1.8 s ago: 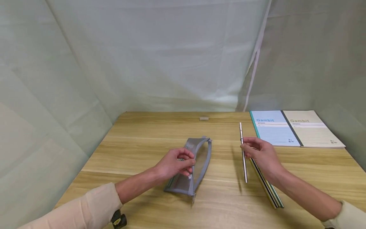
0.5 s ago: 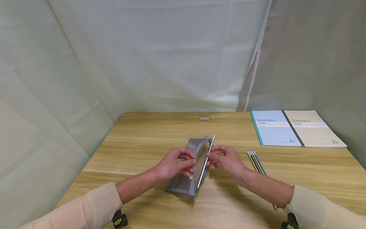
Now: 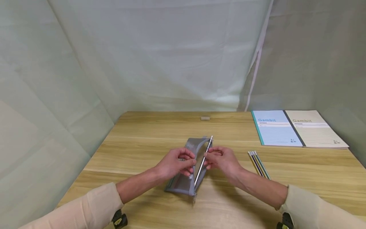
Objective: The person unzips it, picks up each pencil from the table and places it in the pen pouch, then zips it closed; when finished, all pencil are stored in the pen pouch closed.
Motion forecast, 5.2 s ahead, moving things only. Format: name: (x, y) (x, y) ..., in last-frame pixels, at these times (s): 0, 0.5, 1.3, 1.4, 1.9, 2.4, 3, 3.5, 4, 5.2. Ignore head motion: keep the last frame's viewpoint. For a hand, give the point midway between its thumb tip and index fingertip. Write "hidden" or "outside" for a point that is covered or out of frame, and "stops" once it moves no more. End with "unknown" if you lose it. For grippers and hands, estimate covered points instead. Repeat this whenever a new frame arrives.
teal pencil: (268, 176) (268, 176) (268, 176) (268, 176) (268, 176) (268, 176) (272, 179) (273, 178) (273, 174) (238, 155)
right hand: (199, 155) (198, 158) (221, 160) (227, 159) (251, 163) (259, 167) (259, 167) (259, 167) (262, 163) (234, 147)

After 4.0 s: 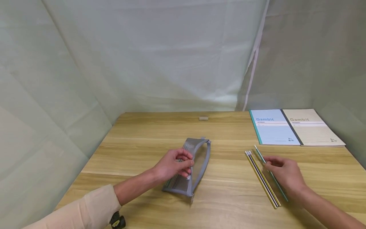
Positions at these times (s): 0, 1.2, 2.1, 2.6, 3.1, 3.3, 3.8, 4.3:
teal pencil: (271, 173) (236, 155) (203, 162) (197, 164) (195, 161) stops
left hand: (187, 162) (187, 162) (188, 161) (188, 162) (187, 161) (187, 161) (185, 156) (182, 152)
right hand: (260, 162) (232, 147) (200, 156) (195, 160) (216, 162) (232, 161) (256, 166) (254, 169)

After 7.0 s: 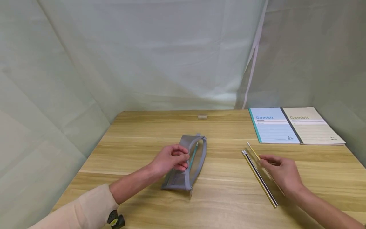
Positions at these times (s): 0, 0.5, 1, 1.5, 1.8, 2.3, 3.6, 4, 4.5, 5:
yellow pencil: (266, 169) (252, 161) (229, 161) (210, 159) (206, 158) (200, 159) (192, 158) (188, 156) stops
right hand: (254, 159) (243, 152) (224, 153) (207, 152) (201, 151) (196, 152) (190, 157) (212, 150) (244, 157) (245, 162)

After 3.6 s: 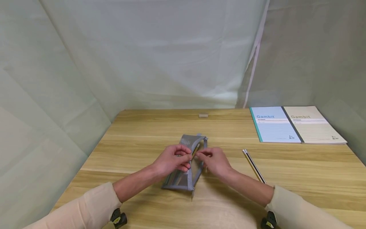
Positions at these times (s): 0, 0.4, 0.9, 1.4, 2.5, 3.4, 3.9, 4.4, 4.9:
dark navy striped pencil: (260, 176) (260, 176) (260, 176) (260, 176) (263, 173) (263, 163) (251, 154) (224, 150) (208, 147)
left hand: (185, 156) (182, 154) (178, 153) (179, 153) (179, 154) stops
right hand: (191, 156) (213, 149) (244, 156) (246, 161) (248, 162) (251, 151) (243, 142) (223, 139) (209, 138)

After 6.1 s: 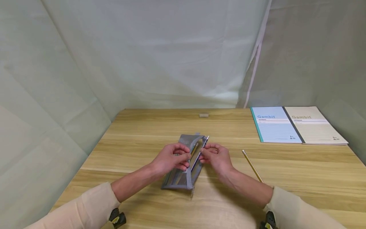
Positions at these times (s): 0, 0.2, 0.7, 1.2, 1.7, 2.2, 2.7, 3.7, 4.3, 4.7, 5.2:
gray mesh pen pouch: (185, 163) (185, 163) (185, 162) (185, 163) (185, 163) (185, 162) (193, 156) (186, 160) stops
yellow pencil: (256, 171) (256, 171) (256, 171) (256, 171) (256, 171) (256, 171) (256, 171) (260, 178) (258, 167) (258, 167) (264, 170)
left hand: (184, 155) (184, 155) (184, 155) (183, 155) (183, 155) (183, 155) (173, 143) (177, 149) (181, 153) stops
right hand: (196, 150) (194, 152) (198, 153) (226, 154) (243, 158) (244, 162) (243, 163) (243, 163) (244, 163) (244, 162) (246, 155)

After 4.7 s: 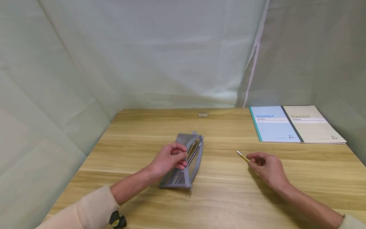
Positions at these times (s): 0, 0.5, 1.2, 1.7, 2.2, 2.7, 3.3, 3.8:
yellow pencil: (257, 167) (263, 170) (240, 163) (213, 153) (202, 150) (191, 156) (188, 156) (191, 156)
left hand: (181, 154) (181, 154) (181, 154) (181, 154) (181, 154) (182, 154) (180, 153) (177, 148)
right hand: (243, 162) (245, 155) (227, 147) (213, 140) (201, 142) (188, 151) (189, 152) (202, 146)

